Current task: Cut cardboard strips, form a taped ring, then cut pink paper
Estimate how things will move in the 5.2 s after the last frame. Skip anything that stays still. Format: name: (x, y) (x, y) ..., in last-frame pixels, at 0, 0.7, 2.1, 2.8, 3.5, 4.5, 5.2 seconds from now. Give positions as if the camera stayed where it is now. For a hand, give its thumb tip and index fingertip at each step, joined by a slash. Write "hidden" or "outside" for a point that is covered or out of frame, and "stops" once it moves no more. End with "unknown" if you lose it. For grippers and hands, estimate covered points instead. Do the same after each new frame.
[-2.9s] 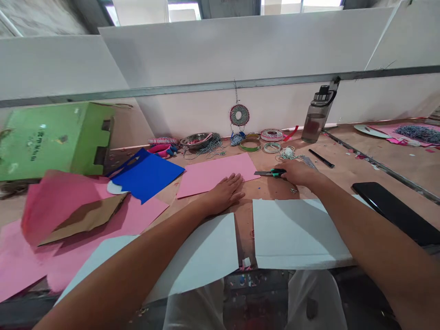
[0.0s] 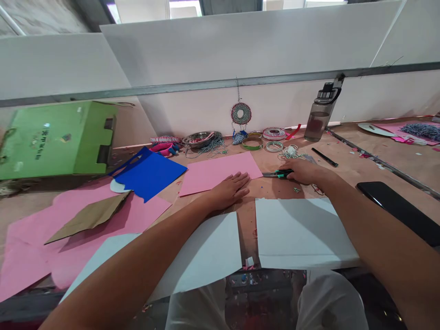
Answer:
black and green utility knife: (282, 174) hidden (264, 182) (267, 181) (263, 182) (259, 185) (255, 186)
rectangular pink paper sheet: (219, 172) (219, 172) (219, 172) (224, 172) (226, 171) (231, 170) (233, 168)

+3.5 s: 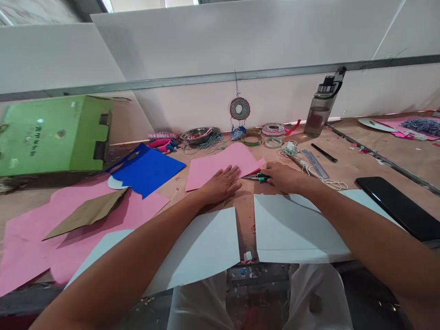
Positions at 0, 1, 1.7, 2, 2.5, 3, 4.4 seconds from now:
black and green utility knife: (262, 178) (258, 181) (253, 182) (251, 183) (259, 179) (256, 182) (249, 184)
rectangular pink paper sheet: (224, 167) (228, 165) (231, 163) (231, 164) (240, 161) hidden (245, 164)
left hand: (241, 185)/(241, 172) (229, 188)/(234, 174) (235, 187)/(237, 174) (234, 187)/(237, 173) (231, 182)/(238, 170) unknown
right hand: (266, 181)/(259, 177) (256, 186)/(250, 176) (256, 187)/(250, 179) (254, 188)/(248, 181) (263, 185)/(257, 179) (259, 188)/(253, 181) (254, 190)/(248, 185)

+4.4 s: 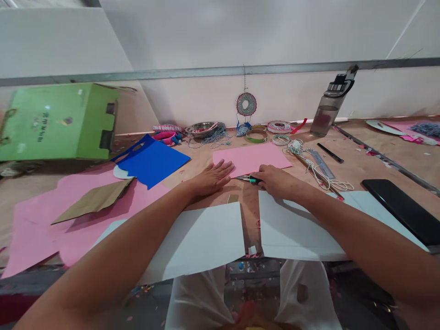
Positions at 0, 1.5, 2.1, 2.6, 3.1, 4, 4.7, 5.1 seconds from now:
black and green utility knife: (254, 181) (241, 185) (239, 184) (232, 186) (239, 189) (246, 190) (246, 189) (252, 190)
narrow pink paper strip: hidden hidden hidden hidden hidden (247, 172) (194, 150) (192, 153)
left hand: (230, 179)/(235, 167) (226, 174)/(231, 166) (227, 174)/(231, 166) (229, 175)/(231, 167) (229, 173)/(232, 168) (230, 174)/(224, 178) (182, 159)/(176, 162) unknown
right hand: (259, 186)/(253, 182) (246, 188)/(240, 184) (241, 188)/(238, 185) (239, 189)/(235, 189) (243, 193)/(232, 187) (252, 196)/(237, 190) (252, 197)/(241, 191) (252, 179)/(248, 177)

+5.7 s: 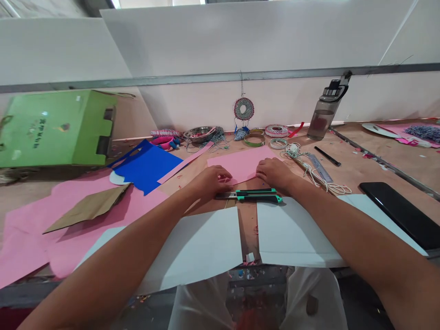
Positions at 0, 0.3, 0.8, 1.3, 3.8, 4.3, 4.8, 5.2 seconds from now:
brown cardboard piece: (90, 207) (90, 207) (90, 207) (90, 207) hidden hidden hidden (174, 184)
left hand: (233, 186)/(231, 181) (230, 182)/(227, 184) (226, 181)/(223, 185) (216, 169)/(214, 173) unknown

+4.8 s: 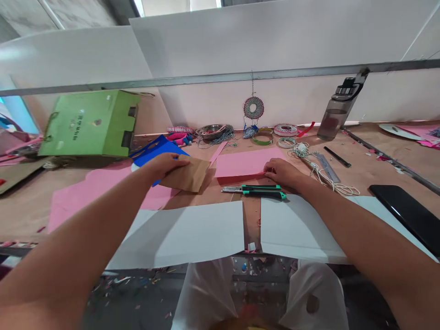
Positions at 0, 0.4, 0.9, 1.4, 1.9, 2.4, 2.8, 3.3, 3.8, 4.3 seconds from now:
right hand: (266, 174)/(265, 174) (268, 171)/(269, 173) (276, 172)/(275, 173) (282, 170)/(283, 173) (281, 169)/(286, 173) (280, 170)/(285, 173) (281, 170)/(285, 172) (281, 170)/(284, 171) (281, 170)/(283, 170) (283, 177)/(273, 171)

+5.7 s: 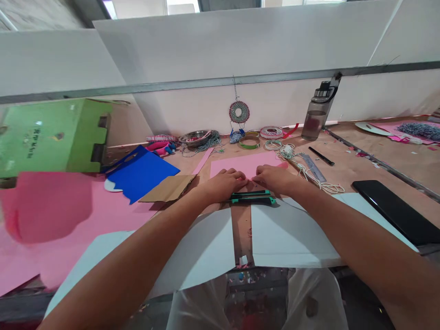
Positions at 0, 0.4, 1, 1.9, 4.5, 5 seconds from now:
right hand: (270, 190)/(260, 190) (264, 185)/(259, 186) (274, 186)/(264, 183) (297, 181)/(287, 180) (258, 194)/(249, 189) (257, 195)/(250, 191)

